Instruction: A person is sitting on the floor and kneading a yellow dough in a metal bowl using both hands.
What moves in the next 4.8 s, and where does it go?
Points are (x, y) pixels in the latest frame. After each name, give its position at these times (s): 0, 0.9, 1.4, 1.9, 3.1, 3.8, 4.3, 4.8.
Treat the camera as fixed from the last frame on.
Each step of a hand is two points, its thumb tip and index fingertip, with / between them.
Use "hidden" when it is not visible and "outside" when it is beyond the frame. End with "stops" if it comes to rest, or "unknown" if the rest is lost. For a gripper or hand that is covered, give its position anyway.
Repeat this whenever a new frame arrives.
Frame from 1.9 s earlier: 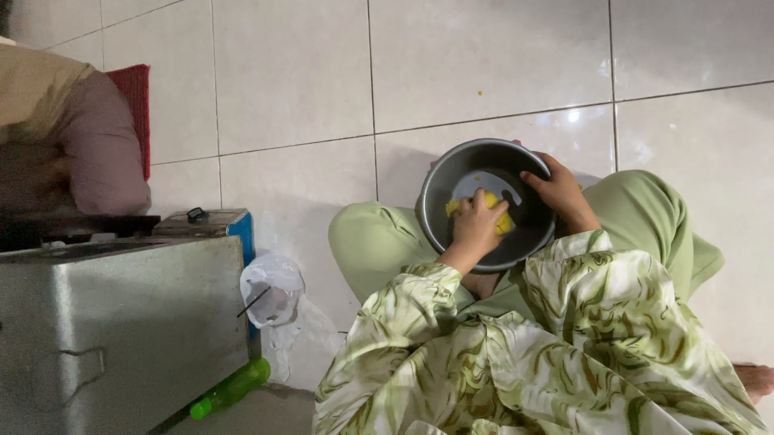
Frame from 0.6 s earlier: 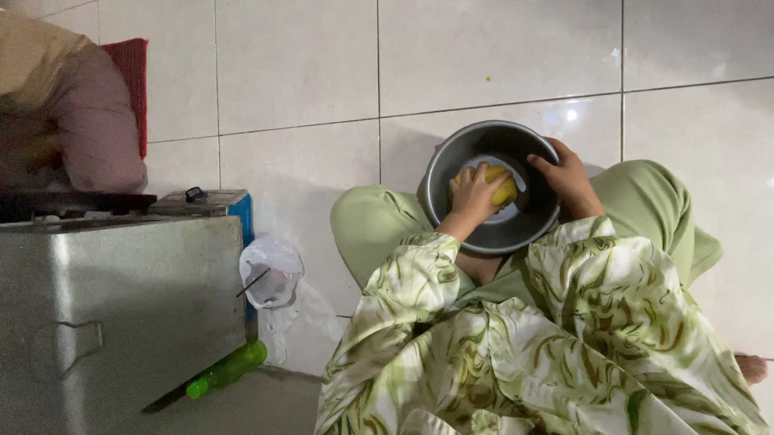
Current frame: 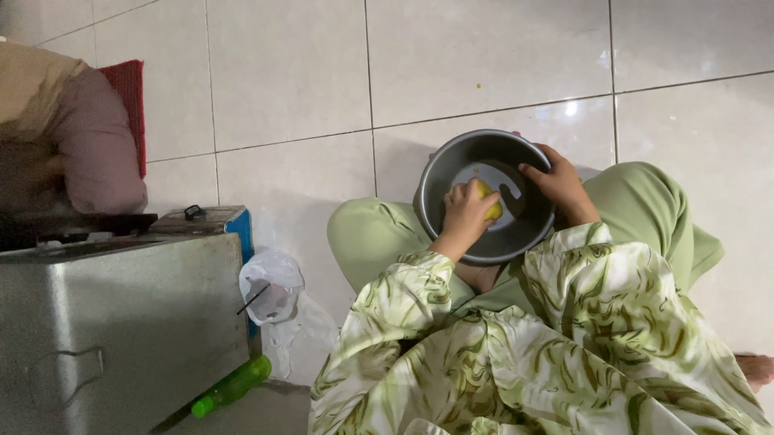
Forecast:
yellow dough: (481, 201) (481, 200) (488, 193) (487, 200) (490, 191) (476, 189) stops
left hand: (492, 222)/(496, 197) (479, 216)/(502, 182) (486, 220)/(499, 180) (507, 229)/(506, 186) (499, 212)/(500, 180) (428, 172)/(419, 148) (429, 170)/(427, 157) (431, 175)/(428, 160)
right hand: (520, 167)/(528, 146) (518, 168)/(526, 146) (525, 168)/(533, 147) (523, 166)/(532, 144) (522, 164)/(530, 145) (462, 202)/(467, 174) (459, 181)/(464, 159) (452, 206)/(448, 183)

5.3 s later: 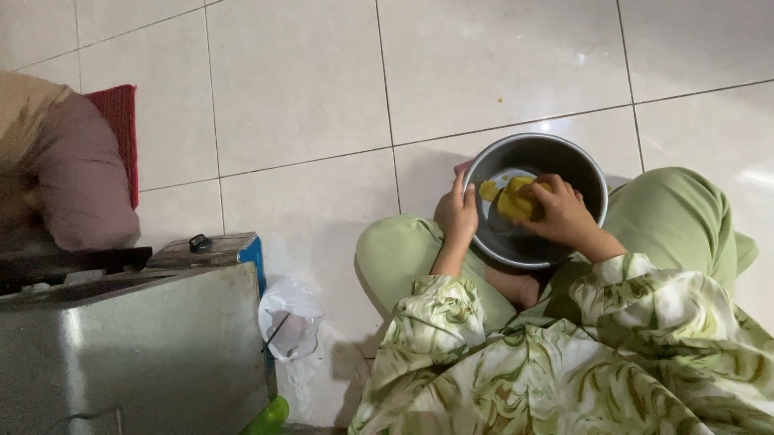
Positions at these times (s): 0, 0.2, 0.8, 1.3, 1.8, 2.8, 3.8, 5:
yellow dough: (520, 201) (502, 204) (504, 205) (514, 201) (503, 190) (500, 192) (533, 189) (526, 199)
left hand: (474, 186)/(466, 171) (471, 185)/(462, 171) (472, 185)/(463, 170) (470, 186)/(462, 171) (471, 190)/(461, 172) (468, 198)/(458, 174) (481, 193)/(469, 167) (511, 184)/(510, 184)
right hand: (526, 226)/(523, 192) (490, 237)/(491, 192) (507, 233)/(508, 212) (507, 211)/(513, 174) (498, 214)/(500, 178) (492, 207)/(494, 165) (528, 203)/(553, 158) (540, 181)/(543, 170)

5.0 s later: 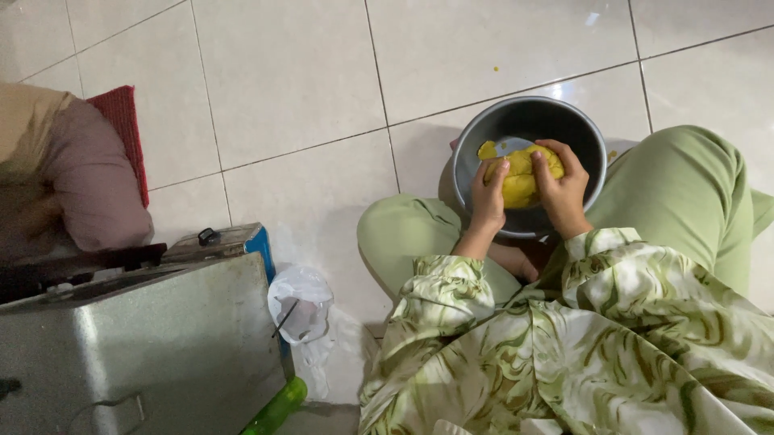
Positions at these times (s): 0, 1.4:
left hand: (507, 160)/(506, 160) (502, 156)/(493, 141)

